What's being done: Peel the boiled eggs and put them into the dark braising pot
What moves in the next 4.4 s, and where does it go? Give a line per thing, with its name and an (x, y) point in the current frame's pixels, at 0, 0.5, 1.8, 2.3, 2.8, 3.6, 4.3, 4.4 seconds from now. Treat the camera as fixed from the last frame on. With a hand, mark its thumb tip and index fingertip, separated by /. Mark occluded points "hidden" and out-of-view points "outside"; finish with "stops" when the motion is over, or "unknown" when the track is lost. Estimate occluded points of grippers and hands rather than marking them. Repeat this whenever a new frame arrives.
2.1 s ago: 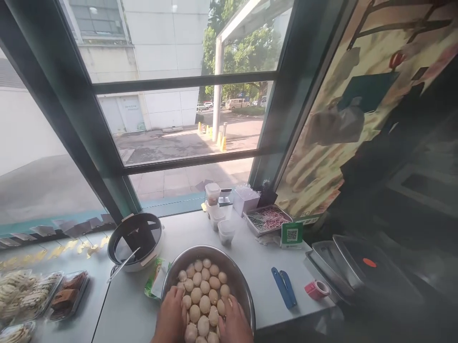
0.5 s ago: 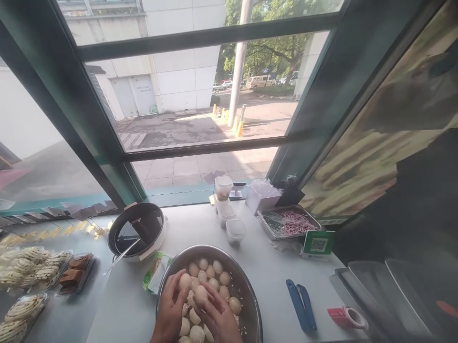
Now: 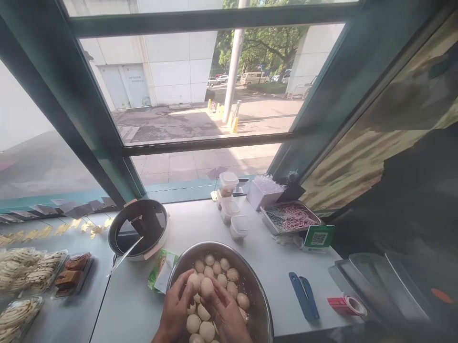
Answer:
pale boiled egg: (193, 282) (186, 277) (131, 236) (194, 278) (208, 280) (207, 291) (202, 279) (196, 276)
pale boiled egg: (207, 287) (204, 286) hidden (132, 238) hidden hidden hidden hidden
left hand: (190, 280)/(193, 270) (184, 276)/(188, 269) (137, 233)/(133, 233) (196, 284)/(194, 269) (211, 286)/(209, 271) (207, 298)/(204, 276) (201, 283)/(202, 268) (194, 279)/(198, 265)

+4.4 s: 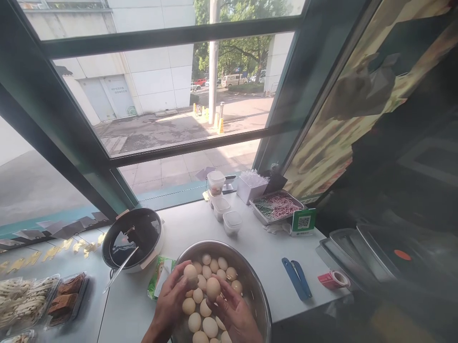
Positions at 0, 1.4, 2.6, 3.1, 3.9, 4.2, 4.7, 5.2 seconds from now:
pale boiled egg: (190, 273) (137, 245) hidden hidden hidden hidden hidden hidden
pale boiled egg: (213, 287) (214, 286) (190, 296) (198, 285) (193, 279) (196, 282) (189, 278) (173, 266)
left hand: (188, 276)/(192, 263) (141, 246)/(137, 240) (199, 301)/(195, 286) (197, 286)/(193, 271) (192, 285)/(194, 269) (194, 287)/(192, 267) (184, 277)/(189, 269) (171, 262)/(172, 256)
right hand: (220, 294)/(215, 276) (214, 288)/(211, 276) (222, 278)/(213, 270) (212, 284)/(209, 278) (214, 290)/(210, 272) (212, 289)/(208, 271) (211, 291)/(206, 273) (213, 292)/(210, 276)

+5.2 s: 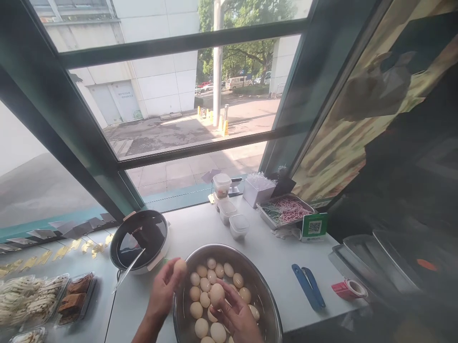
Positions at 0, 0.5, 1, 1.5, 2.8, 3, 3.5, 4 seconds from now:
pale boiled egg: (180, 269) (141, 247) hidden hidden hidden hidden hidden hidden
pale boiled egg: (217, 294) (225, 315) (206, 301) (196, 295) (198, 278) (203, 286) (198, 280) (187, 285)
whitish boiled egg: hidden hidden hidden (213, 264) (219, 289) (217, 287) (210, 291) (211, 286)
left hand: (178, 265)/(178, 259) (147, 245)/(145, 240) (213, 309)/(212, 294) (203, 294)/(198, 285) (200, 285)/(197, 270) (200, 288)/(196, 274) (197, 288)/(195, 270) (194, 294)/(188, 280)
right hand: (221, 296)/(217, 280) (225, 315)/(224, 304) (206, 286)/(210, 298) (212, 267)/(211, 260) (223, 295)/(219, 276) (223, 294)/(217, 276) (219, 296)/(212, 278) (219, 292)/(213, 276)

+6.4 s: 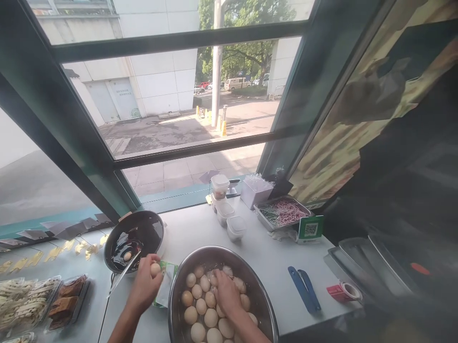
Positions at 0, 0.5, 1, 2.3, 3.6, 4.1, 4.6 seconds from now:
pale boiled egg: (155, 270) (206, 290) (207, 289) (202, 298) (130, 243) (144, 242) (170, 279)
tan boiled egg: (214, 278) (218, 292) (217, 293) (213, 293) hidden hidden (149, 233)
left hand: (157, 272)/(158, 261) (206, 294)/(202, 277) (205, 296)/(202, 279) (199, 309)/(197, 291) (134, 245)/(130, 240) (146, 242)/(142, 238) (171, 283)/(168, 268)
right hand: (217, 287)/(211, 272) (221, 298)/(217, 283) (223, 302)/(217, 283) (223, 302)/(214, 288) (219, 298)/(216, 301) (204, 276)/(200, 269) (216, 290)/(215, 284)

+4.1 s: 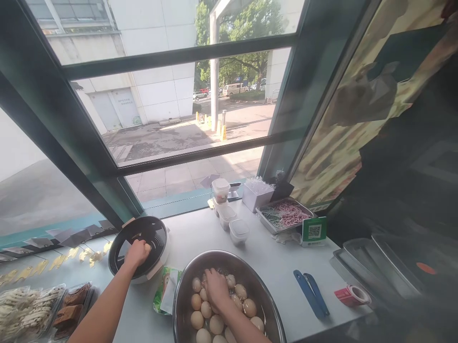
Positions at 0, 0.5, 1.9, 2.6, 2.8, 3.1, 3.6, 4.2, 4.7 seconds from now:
pale boiled egg: (147, 248) (174, 284) (198, 298) (198, 304) (196, 303) (195, 308) (196, 312) (202, 305) (201, 292)
brown boiled egg: hidden (222, 298) (213, 301) (214, 305) (214, 304) (216, 304) (216, 303) (216, 300) (217, 305)
left hand: (149, 248)/(145, 244) (174, 288)/(171, 272) (198, 305)/(196, 282) (199, 316)/(196, 288) (197, 317)/(196, 289) (189, 316)/(194, 290) (203, 328)/(194, 295) (200, 315)/(201, 291) (198, 305)/(200, 280)
right hand: (207, 281)/(204, 274) (220, 294)/(219, 288) (219, 312)/(214, 289) (221, 313)/(214, 293) (221, 314)/(214, 294) (222, 314)/(216, 293) (223, 311)/(218, 291) (218, 314)/(217, 287) (221, 318)/(214, 287)

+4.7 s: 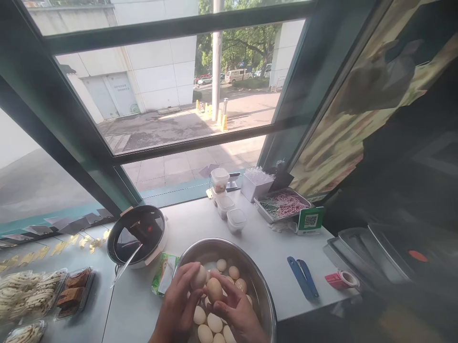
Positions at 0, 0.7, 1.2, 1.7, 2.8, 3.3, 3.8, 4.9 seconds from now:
pale boiled egg: (198, 277) (190, 286) (190, 288) (179, 294) (135, 311) (174, 288) (192, 290) (193, 286)
brown boiled egg: (214, 289) (214, 284) (205, 287) (193, 283) (146, 241) hidden hidden hidden
whitish boiled egg: hidden hidden hidden hidden hidden (196, 267) (212, 285) (207, 286)
left hand: (195, 289)/(197, 266) (192, 298)/(194, 277) (184, 299)/(188, 279) (172, 305)/(174, 286) (137, 318)/(135, 300) (175, 297)/(173, 279) (193, 301)/(193, 281) (191, 298)/(191, 277)
right hand: (217, 301)/(211, 272) (218, 294)/(212, 271) (211, 296)/(205, 278) (199, 286)/(196, 272) (177, 240)/(176, 241) (195, 273)/(193, 262) (218, 288)/(214, 270) (216, 295)/(208, 276)

